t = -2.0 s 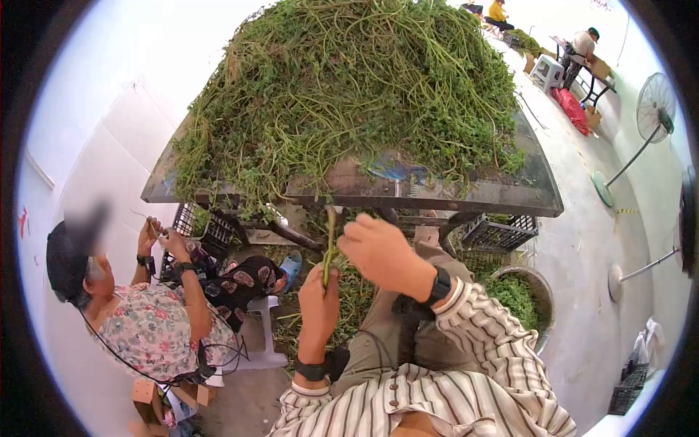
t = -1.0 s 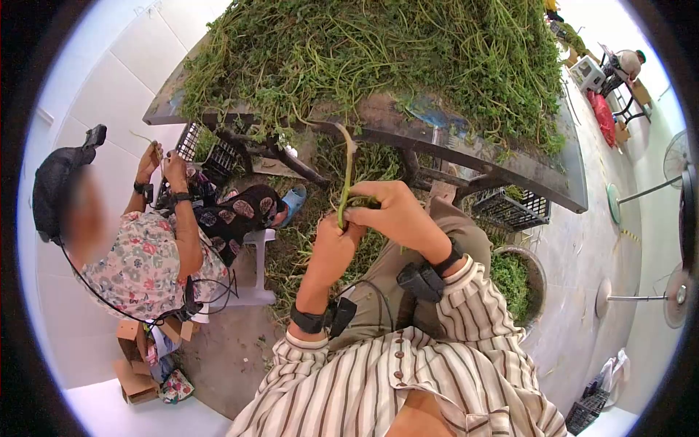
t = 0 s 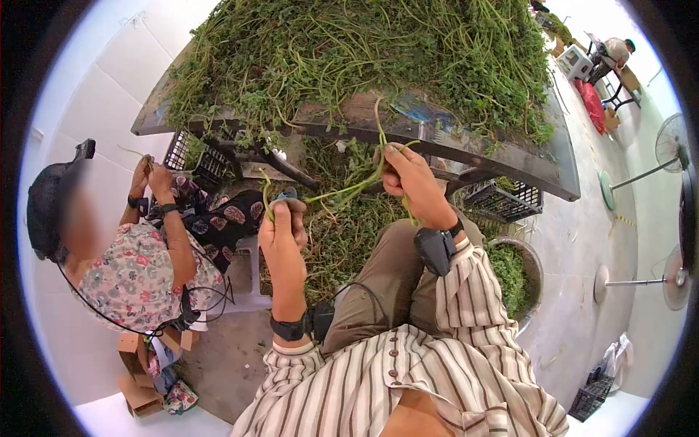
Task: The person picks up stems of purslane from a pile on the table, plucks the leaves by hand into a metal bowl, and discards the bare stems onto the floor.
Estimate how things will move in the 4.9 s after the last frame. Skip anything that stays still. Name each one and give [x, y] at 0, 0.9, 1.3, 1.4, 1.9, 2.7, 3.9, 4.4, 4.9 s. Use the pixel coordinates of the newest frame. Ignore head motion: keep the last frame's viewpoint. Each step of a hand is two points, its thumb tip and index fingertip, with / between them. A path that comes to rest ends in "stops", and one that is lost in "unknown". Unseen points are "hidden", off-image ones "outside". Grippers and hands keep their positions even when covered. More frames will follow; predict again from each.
branched purslane stem with root: [377, 169] [352, 181] [385, 181] [384, 191] [313, 207] [560, 262] hidden hidden hidden
left hand: [277, 204]/[295, 208] [339, 213]/[339, 203] [274, 217]/[273, 219] [268, 219]/[268, 218] [323, 226]/[310, 199] [296, 246]/[284, 231] [318, 232]/[310, 214] [298, 136]/[291, 109] [345, 33]/[340, 29]
right hand: [389, 148]/[384, 160] [360, 188]/[354, 191] [386, 175]/[377, 193] [384, 176]/[375, 191] [322, 221]/[318, 216] [568, 259]/[563, 257] [531, 210]/[523, 206] [348, 149]/[337, 156] [372, 148]/[364, 153]

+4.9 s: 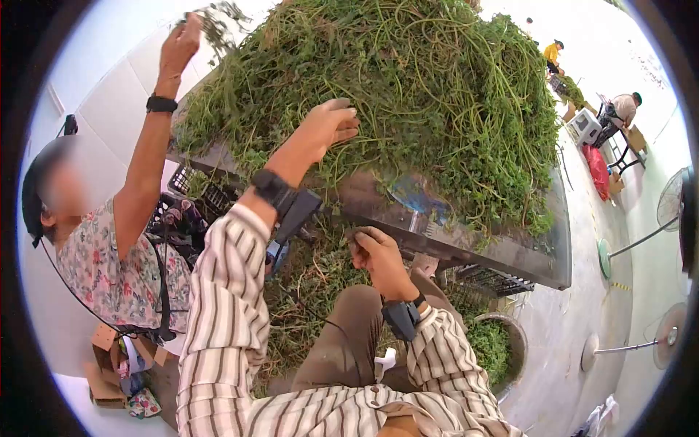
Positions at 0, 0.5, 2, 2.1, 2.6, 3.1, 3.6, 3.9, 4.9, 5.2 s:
long green purslane stem: hidden [324, 89] [336, 236] [347, 241] [357, 241] [343, 244] [452, 208] [340, 229] [358, 285] [443, 256]
left hand: [352, 109]/[350, 100] [323, 90]/[325, 81] [324, 257]/[326, 251] [321, 260]/[321, 259] [298, 269]/[297, 249] [333, 268]/[330, 265] [258, 303]/[257, 301] [270, 285]/[272, 283] [330, 321]/[328, 317] [287, 340]/[287, 337]
right hand: [362, 234]/[353, 238] [375, 229]/[364, 230] [338, 238]/[337, 248] [350, 229]/[350, 240] [376, 217]/[368, 228] [351, 233]/[346, 247] [455, 204]/[446, 202] [342, 251]/[331, 244] [370, 283]/[363, 279] [448, 261]/[437, 261]

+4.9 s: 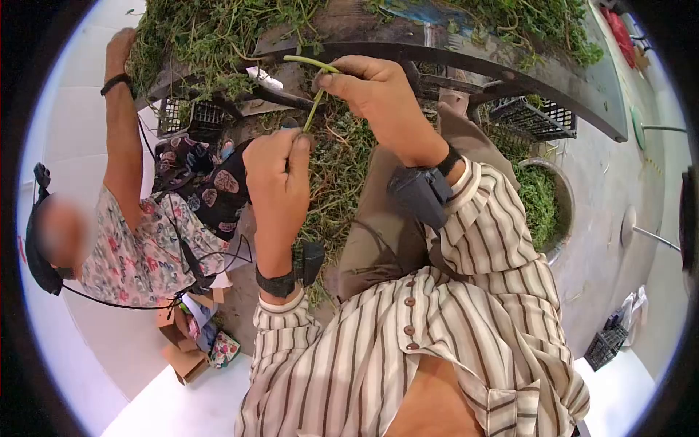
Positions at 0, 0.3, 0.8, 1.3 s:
long green purslane stem: [323, 79] [433, 19] [448, 36] [457, 37]
left hand: [303, 142]/[302, 140] [278, 199]/[281, 197] [292, 176]/[292, 175] [300, 156]/[301, 161]
right hand: [336, 68]/[328, 69] [443, 23]/[429, 29] [439, 34]/[431, 36] [436, 37]/[432, 45]

